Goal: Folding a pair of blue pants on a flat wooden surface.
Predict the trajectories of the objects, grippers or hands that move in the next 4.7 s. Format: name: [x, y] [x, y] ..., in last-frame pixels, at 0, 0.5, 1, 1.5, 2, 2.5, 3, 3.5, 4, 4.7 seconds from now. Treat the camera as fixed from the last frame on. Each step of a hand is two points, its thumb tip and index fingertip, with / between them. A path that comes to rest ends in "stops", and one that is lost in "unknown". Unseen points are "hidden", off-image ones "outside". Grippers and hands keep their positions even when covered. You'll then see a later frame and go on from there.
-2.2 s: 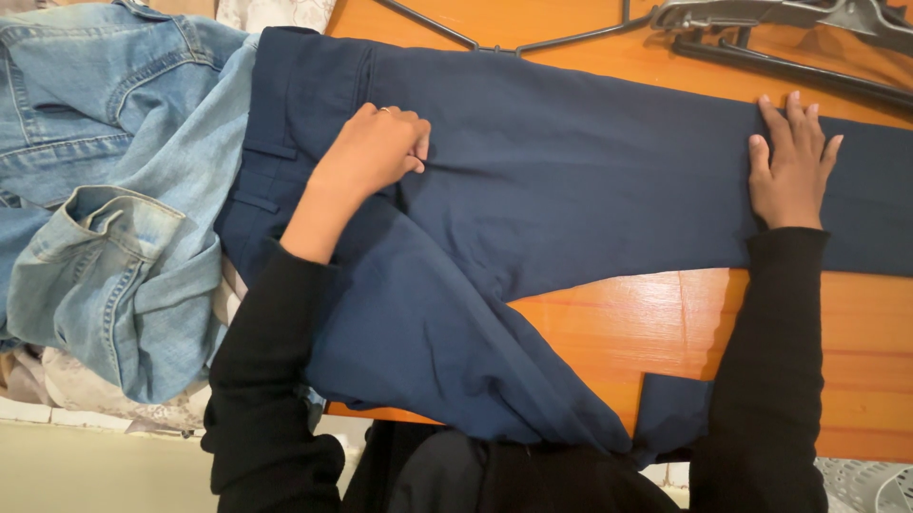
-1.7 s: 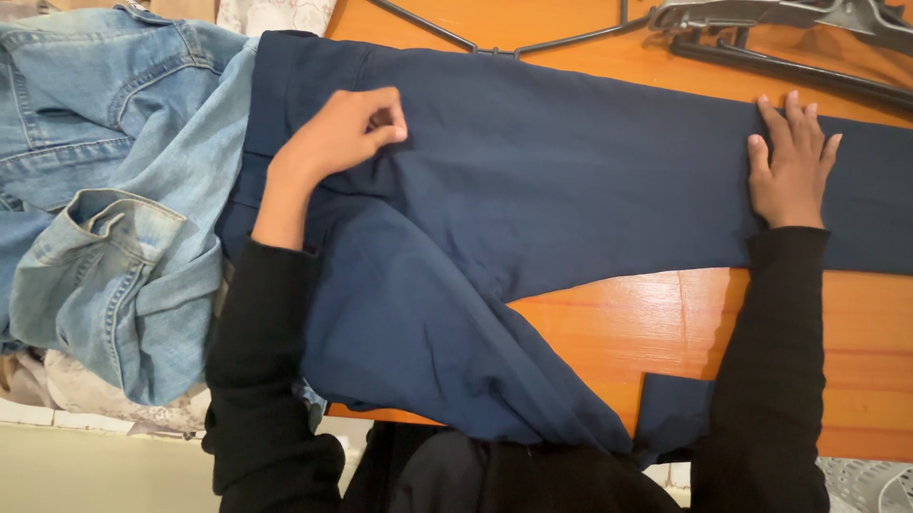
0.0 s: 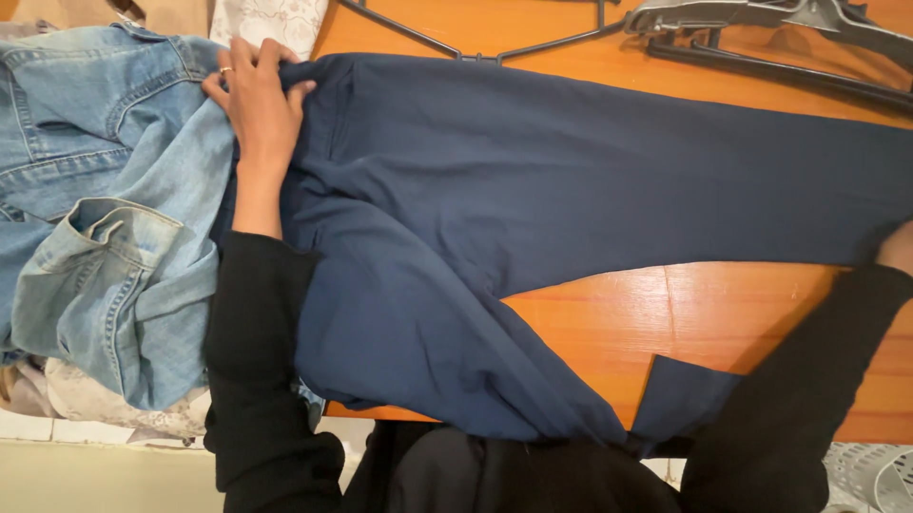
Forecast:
navy blue pants: [492, 249] [481, 223] [480, 175] [485, 162] [478, 126] [515, 146] [519, 145] [520, 147] [522, 145] [518, 153]
left hand: [307, 79]/[289, 63] [239, 69]/[242, 44] [327, 77]/[339, 61] [498, 268]/[496, 242] [483, 114]/[451, 102] [419, 80]/[394, 77] [411, 84]/[390, 84] stops

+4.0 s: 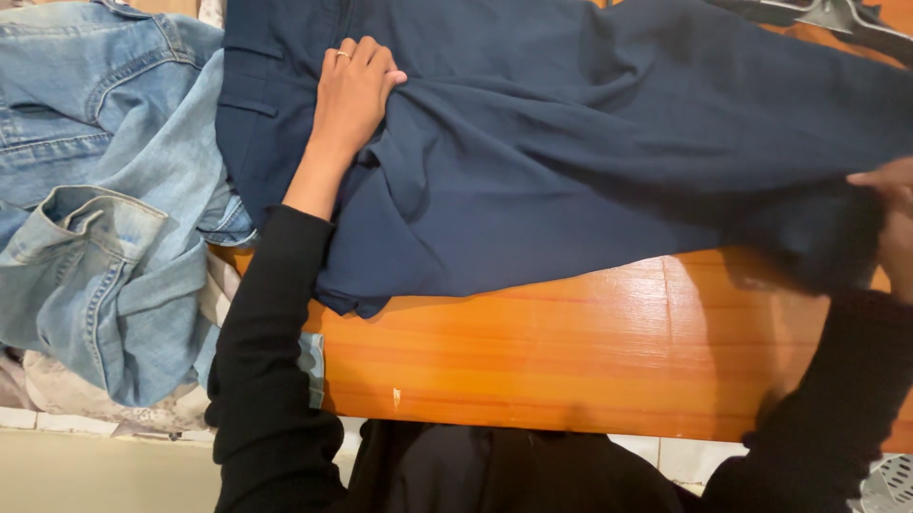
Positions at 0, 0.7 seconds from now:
right hand: [859, 185]/[853, 180] [773, 277]/[795, 277]

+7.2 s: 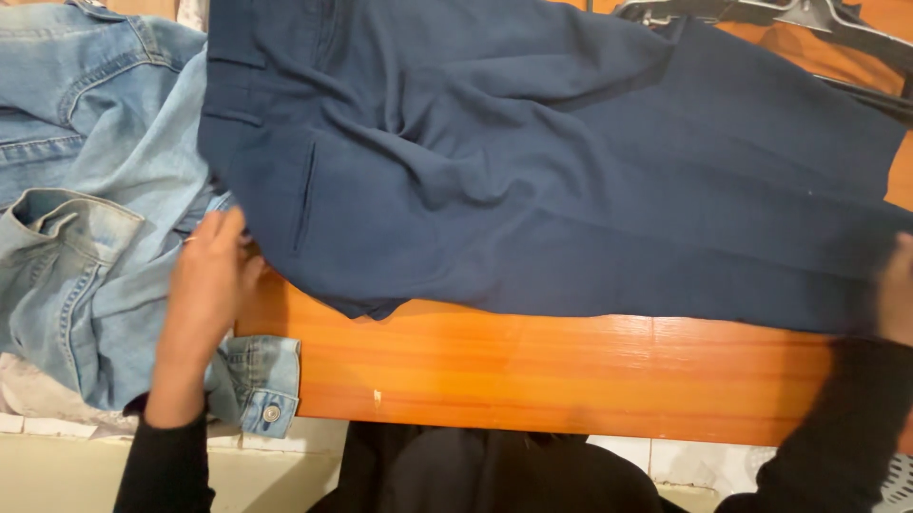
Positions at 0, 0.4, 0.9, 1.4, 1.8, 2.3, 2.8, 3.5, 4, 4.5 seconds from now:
navy blue pants: [521, 164] [519, 159] [518, 144] [528, 170] [528, 170] [530, 157] [532, 161] [532, 160] [523, 161] [519, 152]
left hand: [254, 263]/[245, 230] [340, 236]/[303, 160] [183, 160]/[128, 151] [179, 246]/[179, 229] [362, 133]/[370, 96] [440, 85]/[440, 63] [279, 115]/[208, 127] [280, 110]/[249, 108] [272, 94]/[262, 87] [215, 72]/[196, 46]
right hand: [899, 249]/[902, 228] [828, 208]/[845, 179] [862, 220]/[890, 182] [867, 223]/[890, 184] [862, 222]/[885, 186] [863, 226]/[887, 189] [849, 231]/[873, 191] [473, 145]/[446, 103] [461, 110]/[435, 77] [491, 81]/[476, 66]

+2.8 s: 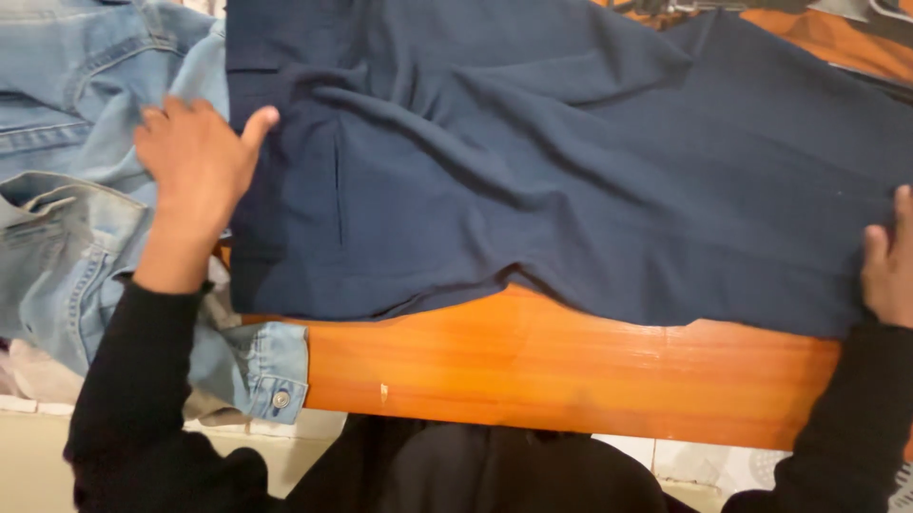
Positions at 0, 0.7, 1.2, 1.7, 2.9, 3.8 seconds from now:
navy blue pants: [535, 157] [535, 156] [526, 157] [522, 148] [520, 146] [527, 158]
left hand: [275, 108]/[202, 119] [276, 102]/[245, 99] [268, 85]/[258, 78] [208, 62]/[188, 35] [169, 293]/[175, 216] [408, 94]/[439, 63]
right hand: [857, 233]/[885, 192] [475, 141]/[448, 97] [463, 104]/[436, 70] [495, 74]/[479, 59] [576, 211]/[565, 158] [506, 321]/[470, 289]

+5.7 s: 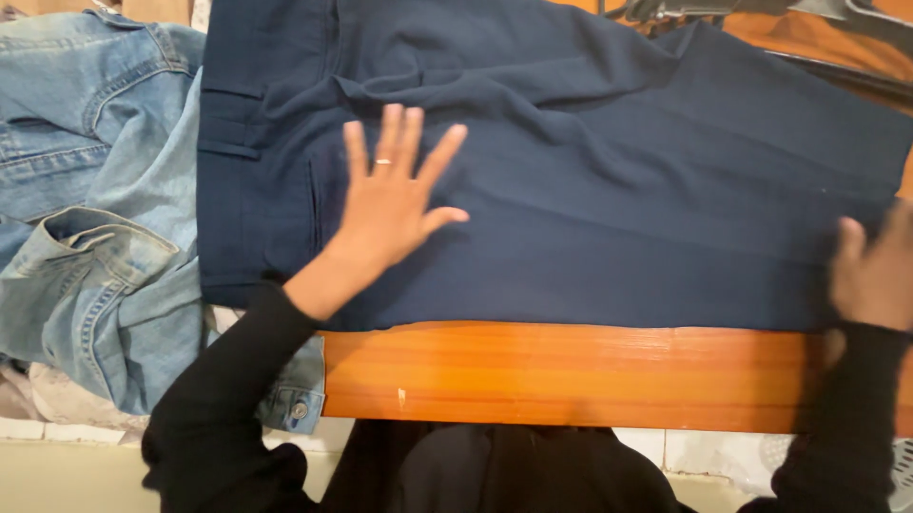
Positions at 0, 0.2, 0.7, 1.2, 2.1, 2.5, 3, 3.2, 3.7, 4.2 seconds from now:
left hand: [466, 219]/[459, 133] [528, 217]/[557, 141] [528, 203]/[533, 121] [529, 199]/[532, 120] stops
right hand: [850, 223]/[907, 203] [594, 241]/[601, 176] [641, 195]/[650, 141] unknown

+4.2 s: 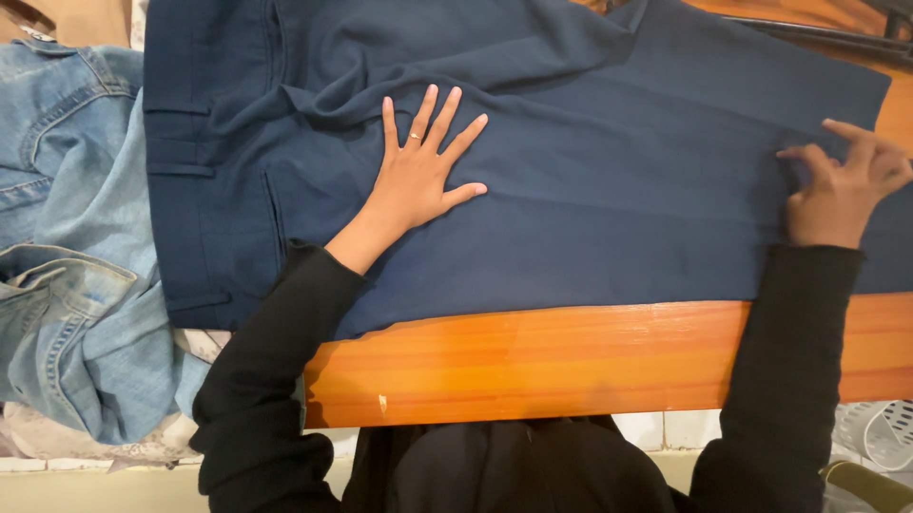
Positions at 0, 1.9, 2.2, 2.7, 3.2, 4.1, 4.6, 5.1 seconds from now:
right hand: [828, 189]/[790, 155] [813, 196]/[877, 177] [474, 305]/[469, 227] [517, 277]/[533, 201] [823, 213]/[862, 176] [445, 234]/[450, 153] [682, 198]/[710, 140] unknown

